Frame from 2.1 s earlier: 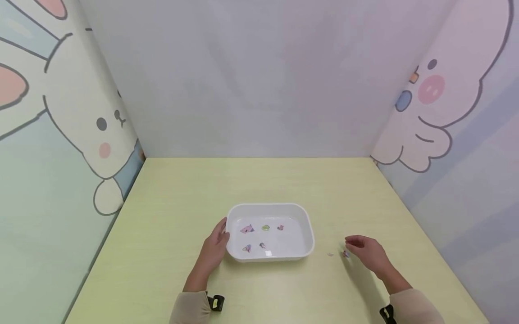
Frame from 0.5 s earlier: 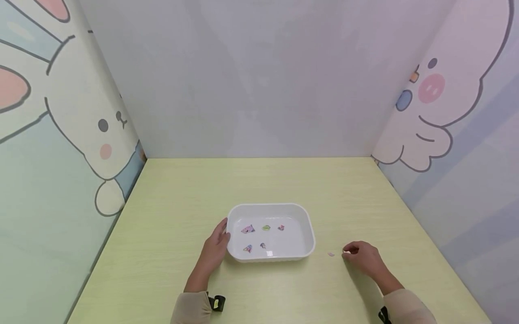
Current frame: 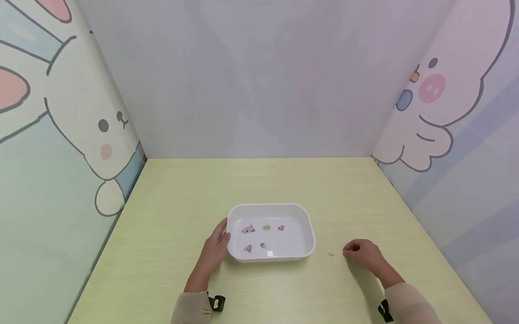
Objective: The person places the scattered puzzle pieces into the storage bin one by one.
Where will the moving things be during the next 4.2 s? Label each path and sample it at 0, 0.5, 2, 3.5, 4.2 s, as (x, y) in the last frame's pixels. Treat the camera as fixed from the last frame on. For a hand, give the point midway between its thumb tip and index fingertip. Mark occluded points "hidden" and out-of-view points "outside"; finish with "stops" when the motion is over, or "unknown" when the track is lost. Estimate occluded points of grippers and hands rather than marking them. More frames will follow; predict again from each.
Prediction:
multicolored puzzle piece: (346, 251) (346, 250) (318, 219) (279, 240) (273, 244)
right hand: (348, 256) (347, 254) (318, 219) (279, 242) (274, 248)

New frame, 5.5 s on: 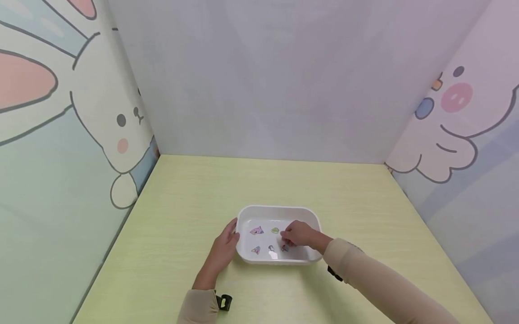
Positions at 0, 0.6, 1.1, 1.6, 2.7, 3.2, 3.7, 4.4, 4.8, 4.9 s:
tiny pale pink puzzle piece: (341, 262) (341, 262) (341, 262) (341, 262) (341, 262) (341, 262) (341, 263) (336, 261) (336, 253) (336, 250)
right hand: (283, 242) (295, 226) (319, 218) (339, 228) (343, 263) (343, 267) (342, 267) (340, 266) (339, 259) (339, 255)

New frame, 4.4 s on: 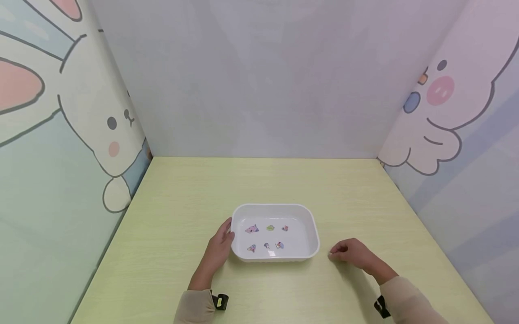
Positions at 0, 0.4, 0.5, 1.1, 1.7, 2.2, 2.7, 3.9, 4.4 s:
tiny pale pink puzzle piece: (330, 255) (330, 247) (330, 244) (321, 224) (299, 220) (290, 238) hidden hidden hidden
right hand: (334, 260) (333, 253) (333, 249) (324, 227) (302, 226) (293, 243) stops

